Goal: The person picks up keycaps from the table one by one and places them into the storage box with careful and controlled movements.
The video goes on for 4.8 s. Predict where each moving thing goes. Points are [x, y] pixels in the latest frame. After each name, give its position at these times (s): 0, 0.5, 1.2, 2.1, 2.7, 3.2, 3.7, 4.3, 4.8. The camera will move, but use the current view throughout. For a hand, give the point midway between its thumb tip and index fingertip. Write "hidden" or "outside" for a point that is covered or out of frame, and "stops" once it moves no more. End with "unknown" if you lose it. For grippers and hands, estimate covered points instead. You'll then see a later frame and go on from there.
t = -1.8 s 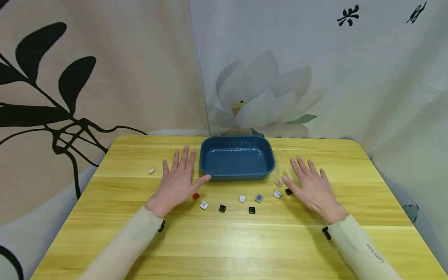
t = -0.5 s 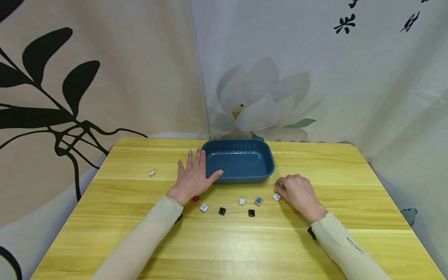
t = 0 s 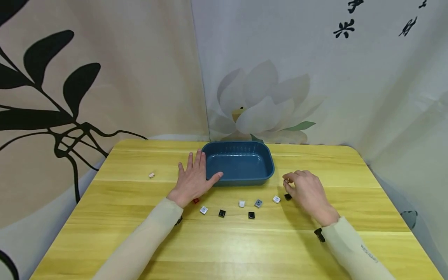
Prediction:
peach keycap: [286, 181] [272, 167] [250, 162] [250, 167] [249, 171] stops
right hand: [280, 181] [266, 168] [244, 163] [240, 167] [259, 160] [281, 175] [282, 189] [281, 197] [283, 202]

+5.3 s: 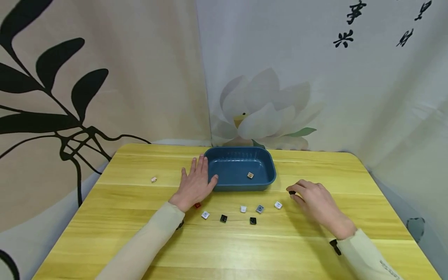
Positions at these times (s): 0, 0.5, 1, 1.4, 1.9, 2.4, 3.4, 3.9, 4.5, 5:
black keycap: [292, 192] [283, 176] [271, 166] [263, 163] [255, 164] [251, 169] stops
right hand: [285, 194] [276, 178] [264, 168] [255, 163] [249, 165] [246, 169] [258, 169] [271, 183] [271, 201] [270, 207]

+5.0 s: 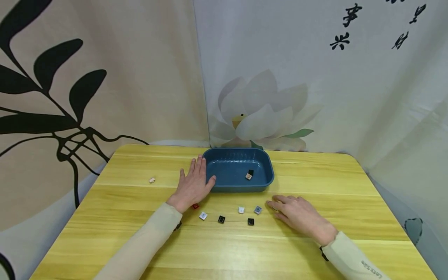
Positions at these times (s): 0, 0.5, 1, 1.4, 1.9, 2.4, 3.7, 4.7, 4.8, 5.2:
white keycap: [276, 208] [276, 210] [280, 201] [272, 185] [254, 169] [242, 171] [237, 176] stops
right hand: [268, 208] [270, 211] [271, 201] [264, 186] [246, 172] [235, 172] [235, 171] [247, 199] [248, 204] [249, 214]

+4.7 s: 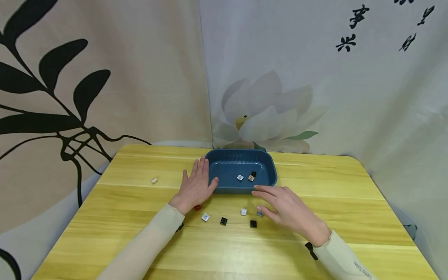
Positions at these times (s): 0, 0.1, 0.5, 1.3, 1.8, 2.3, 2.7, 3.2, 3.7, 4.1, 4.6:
blue-grey keycap: [260, 213] [260, 213] [260, 213] hidden hidden [266, 208] [265, 193] [258, 178] [250, 170] [248, 168] [246, 173]
right hand: [250, 201] [251, 206] [252, 216] [257, 222] [259, 220] [259, 208] [258, 194] [251, 180] [243, 170] [240, 170] [239, 172]

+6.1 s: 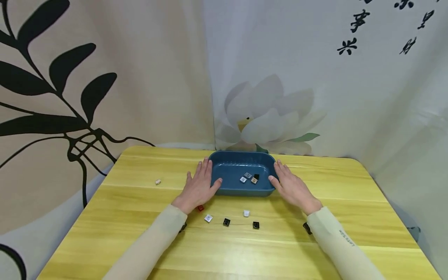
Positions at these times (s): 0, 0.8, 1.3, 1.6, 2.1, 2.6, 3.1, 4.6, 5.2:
peach keycap: [158, 181] hidden hidden [158, 184] [171, 178] [208, 170] hidden [229, 177] [229, 177]
left hand: [212, 170] [170, 167] [159, 184] [154, 187] [172, 177] [209, 169] [226, 174] [205, 169] [193, 189]

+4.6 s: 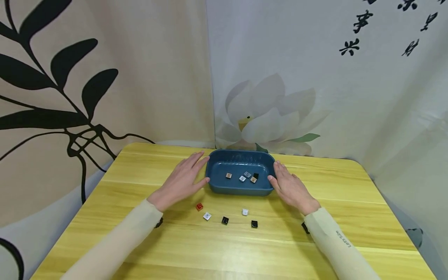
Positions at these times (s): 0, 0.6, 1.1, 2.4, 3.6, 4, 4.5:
red keycap: [199, 206] [199, 206] [199, 206] [200, 205] [227, 177] [237, 176] [237, 176]
left hand: [204, 168] [192, 187] [199, 205] [198, 204] [226, 178] [236, 177] [235, 179]

